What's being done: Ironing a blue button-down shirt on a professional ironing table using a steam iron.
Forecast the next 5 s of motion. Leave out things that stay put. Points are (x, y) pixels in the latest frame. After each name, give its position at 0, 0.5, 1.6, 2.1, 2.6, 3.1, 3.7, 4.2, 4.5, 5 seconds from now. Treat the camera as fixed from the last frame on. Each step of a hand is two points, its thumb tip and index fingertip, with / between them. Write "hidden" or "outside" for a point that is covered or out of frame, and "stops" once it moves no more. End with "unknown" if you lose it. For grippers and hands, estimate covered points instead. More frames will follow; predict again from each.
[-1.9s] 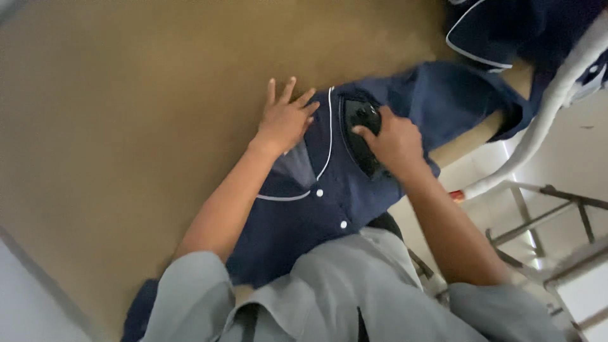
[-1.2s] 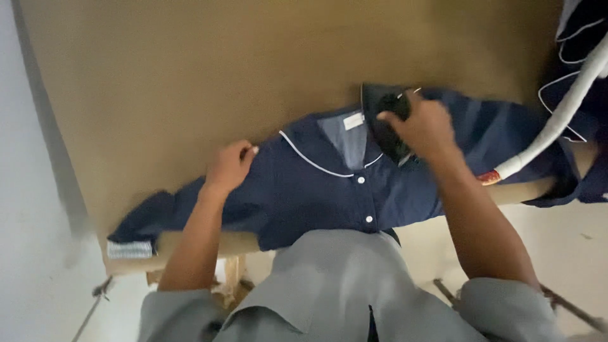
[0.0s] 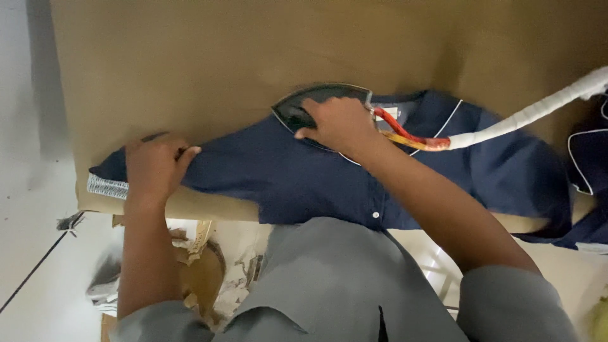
black steam iron with hose: (323, 114) (285, 77) (280, 40) (354, 126) (333, 41) (425, 99) (395, 101) (554, 14) (571, 6) (571, 6)
left hand: (200, 146)/(189, 150) (188, 150)/(172, 156) (286, 165)/(278, 171) (307, 148)/(313, 141) (355, 188)/(366, 184) (360, 174)/(358, 162) (385, 189)/(382, 177) (244, 185)/(216, 179) (233, 156)/(183, 144) (169, 143)/(163, 149)
right hand: (302, 134)/(309, 111) (261, 99)/(279, 72) (268, 63)/(289, 36) (340, 119)/(363, 112) (324, 52)/(355, 34) (410, 94)/(426, 81) (384, 110)/(385, 89) outside (519, 189)/(569, 182) (522, 183)/(534, 193)

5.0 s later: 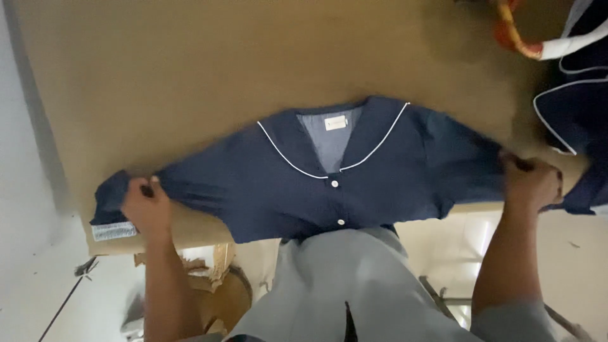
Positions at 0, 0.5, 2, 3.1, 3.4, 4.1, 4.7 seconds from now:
navy button-down shirt with white pockets: (335, 190) hidden (287, 34) (294, 78) (296, 66) (310, 61) (304, 62)

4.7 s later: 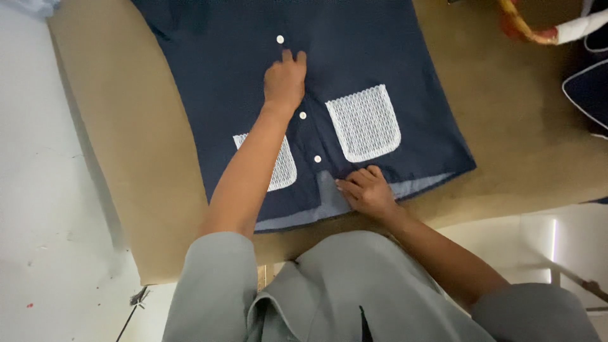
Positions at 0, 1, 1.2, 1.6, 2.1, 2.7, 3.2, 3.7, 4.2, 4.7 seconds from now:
black steam iron with hose: outside outside outside outside outside outside (329, 26) outside outside outside
navy button-down shirt with white pockets: (306, 81) (312, 88) (296, 84) (299, 85) (294, 82) stops
left hand: (292, 76)/(298, 57) (303, 102)/(298, 90) (316, 177)/(316, 151) (217, 216)/(217, 226) (234, 207)/(219, 202) (331, 200)/(330, 180) (342, 205)/(349, 186) (341, 201)/(347, 185) (346, 197)/(351, 184) (348, 190)/(353, 188)
right hand: (339, 183)/(338, 183) (340, 187)/(344, 189) (341, 193)/(346, 190) (462, 141)/(476, 151) (489, 19)/outside outside outside outside outside outside

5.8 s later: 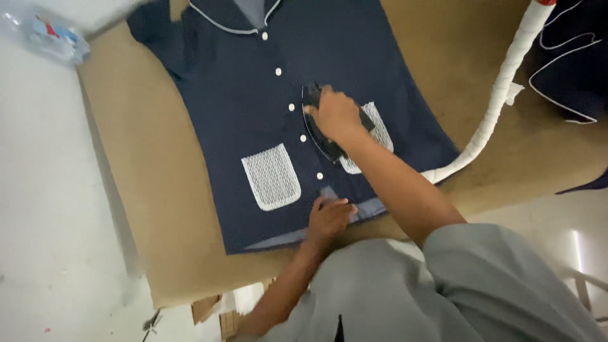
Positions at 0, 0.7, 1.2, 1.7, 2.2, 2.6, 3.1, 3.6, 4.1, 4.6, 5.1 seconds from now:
black steam iron with hose: (333, 122) (430, 99) (457, 141) (421, 168) (382, 181) (477, 155) (422, 187) (397, 204) (362, 220) (319, 238) (281, 249)
navy button-down shirt with white pockets: (291, 107) (291, 107) (291, 107) (308, 141) (330, 164) (330, 164) (330, 164) (330, 164) (314, 176) (312, 175) (319, 166)
left hand: (352, 213)/(354, 207) (361, 208)/(344, 195) (350, 195)/(330, 199) (338, 207)/(330, 213) (333, 226)/(332, 225) (371, 225)/(358, 213) (324, 241)/(320, 237) (232, 254)/(227, 257) (216, 250)/(212, 256) (216, 251)/(208, 253) (212, 257)/(205, 256)
right hand: (308, 108)/(329, 93) (413, 82)/(438, 85) (439, 137)/(452, 123) (407, 189)/(397, 166) (367, 203)/(358, 179) (465, 167)/(471, 145) (415, 216)/(416, 195) (388, 234)/(388, 210) (354, 243)/(358, 220) (307, 256)/(314, 232) (265, 260)/(274, 237)

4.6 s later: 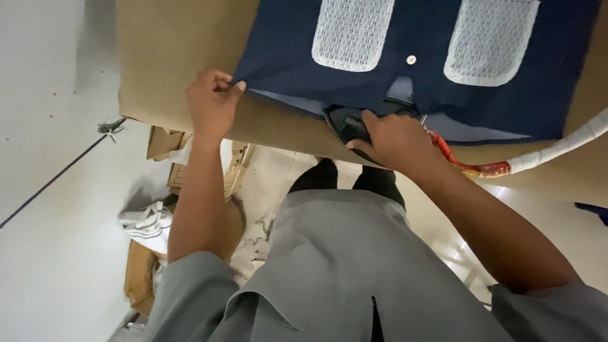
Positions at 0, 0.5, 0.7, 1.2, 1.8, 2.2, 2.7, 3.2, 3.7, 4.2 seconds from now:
black steam iron with hose: (372, 131) (322, 122) (306, 116) (281, 102) (554, 172) outside (473, 106) (571, 121) (559, 100) outside
navy button-down shirt with white pockets: (409, 52) (416, 48) (421, 26) (421, 26) (421, 26) (421, 26) (421, 26) (421, 26) outside outside
left hand: (239, 84)/(229, 82) (231, 89)/(222, 84) (198, 106)/(190, 103) (208, 148)/(205, 145) (422, 146)/(414, 142) (439, 147)/(430, 127) (400, 139)/(387, 118) (353, 116)/(360, 104) (259, 79)/(247, 75) (247, 87)/(246, 93)
right hand: (352, 144)/(369, 122) (301, 124)/(320, 105) (283, 117)/(303, 96) (260, 108)/(277, 87) (538, 191)/(555, 172) outside (455, 127)/(453, 102) (551, 132)/(555, 114) (558, 101)/(581, 117) outside

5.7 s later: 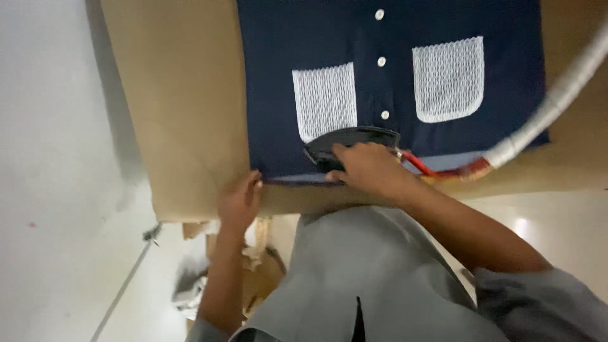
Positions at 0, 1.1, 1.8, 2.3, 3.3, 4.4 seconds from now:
black steam iron with hose: (351, 150) outside (320, 5) (318, 36) (329, 96) (409, 131)
navy button-down shirt with white pockets: (385, 66) (377, 39) (376, 42) (369, 54) (369, 54) (365, 76)
left hand: (258, 178)/(256, 169) (266, 197)/(260, 180) (265, 181)/(261, 176) (278, 180)/(282, 154) (237, 169)/(230, 166) (246, 175)/(236, 171)
right hand: (327, 175)/(336, 153) outside outside outside (304, 79)/(307, 65) (388, 142)/(417, 125)

